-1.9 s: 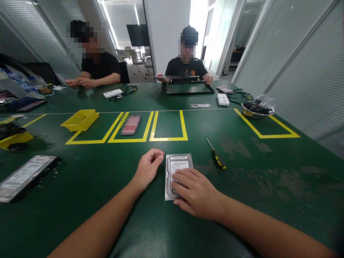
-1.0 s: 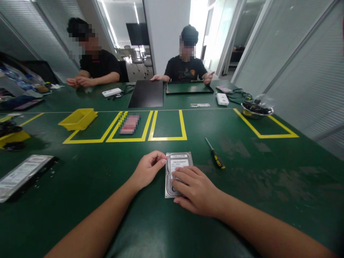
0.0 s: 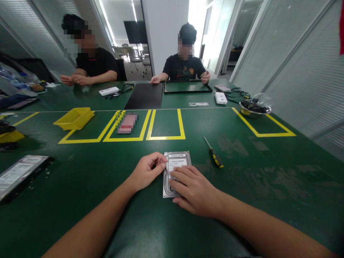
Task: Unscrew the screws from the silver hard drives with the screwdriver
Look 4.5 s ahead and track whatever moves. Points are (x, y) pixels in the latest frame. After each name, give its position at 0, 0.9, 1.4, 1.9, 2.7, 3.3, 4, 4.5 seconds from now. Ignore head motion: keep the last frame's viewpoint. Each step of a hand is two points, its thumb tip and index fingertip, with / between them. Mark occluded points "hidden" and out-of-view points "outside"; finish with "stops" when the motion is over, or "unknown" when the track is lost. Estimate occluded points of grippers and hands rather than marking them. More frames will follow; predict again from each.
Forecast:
left hand: (166, 163)/(166, 164) (167, 166)/(166, 166) (165, 170)/(166, 171) (164, 171)/(166, 173) stops

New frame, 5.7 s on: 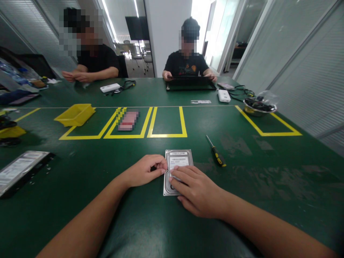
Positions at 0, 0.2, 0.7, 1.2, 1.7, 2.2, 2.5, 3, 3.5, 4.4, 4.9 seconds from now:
right hand: (181, 198)/(169, 182) (180, 198)/(170, 182) (180, 199)/(170, 183) (181, 199)/(170, 183) (180, 198)/(170, 182) (180, 198)/(170, 182) (180, 197)/(169, 182) (180, 199)/(169, 182) (181, 198)/(169, 183) (214, 155)/(216, 152) (216, 152)/(217, 149)

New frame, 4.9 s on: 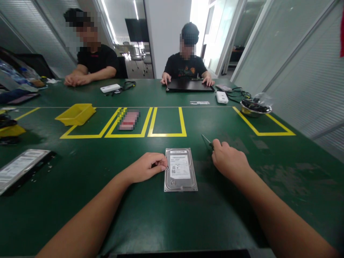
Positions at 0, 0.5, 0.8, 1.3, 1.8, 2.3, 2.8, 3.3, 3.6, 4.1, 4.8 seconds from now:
black and yellow screwdriver: (212, 146) (202, 136) (185, 132) (171, 143) (165, 148) (164, 150) (165, 151) (172, 153) (168, 157) (165, 154) (171, 160)
right hand: (215, 151)/(215, 148) (208, 135)/(212, 127) (202, 117)/(194, 109) (172, 141)/(168, 134) (163, 145)/(161, 140) (163, 146)/(160, 141) (167, 148)/(162, 144) (178, 154)/(172, 156) (174, 157)/(171, 162) (170, 151)/(163, 151) (181, 164)/(181, 166)

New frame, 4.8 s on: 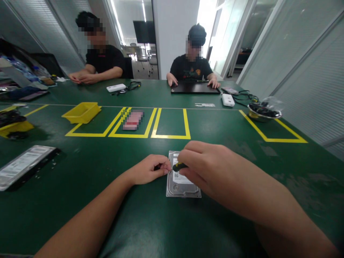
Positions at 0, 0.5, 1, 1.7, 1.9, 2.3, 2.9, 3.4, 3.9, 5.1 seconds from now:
black and yellow screwdriver: (177, 167) (180, 166) (177, 165) (173, 158) (174, 157) (172, 157) (169, 157) stops
right hand: (187, 171)/(187, 173) (191, 169)/(191, 173) (186, 169)/(185, 176) (176, 156)/(173, 160) (176, 154)/(171, 150) (181, 154)/(169, 152) (169, 152)/(163, 147) (168, 152)/(166, 150) (168, 152)/(163, 149) (174, 151)/(162, 150)

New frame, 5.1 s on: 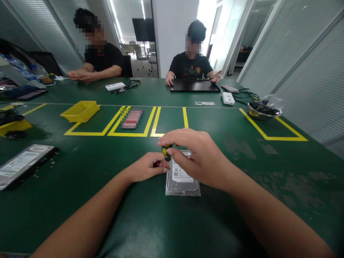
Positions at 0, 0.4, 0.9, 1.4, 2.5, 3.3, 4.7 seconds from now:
right hand: (173, 149)/(161, 148) (170, 148)/(166, 146) (169, 149)/(166, 146) (169, 148)/(164, 145) (177, 148)/(163, 146) (173, 148)/(159, 144) (164, 151)/(163, 146)

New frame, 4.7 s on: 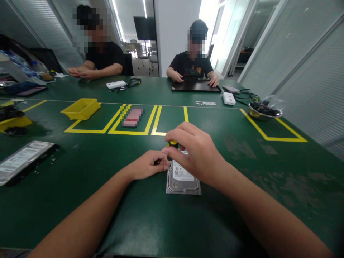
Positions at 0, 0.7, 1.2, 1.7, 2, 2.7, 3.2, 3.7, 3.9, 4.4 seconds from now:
right hand: (166, 149)/(165, 144) (166, 149)/(164, 140) (166, 151)/(170, 144) (171, 149)/(162, 142) (176, 150)/(158, 144) (166, 146)/(170, 146) (169, 147)/(166, 143) (178, 146)/(159, 148) (181, 149)/(157, 148) (163, 149)/(175, 146)

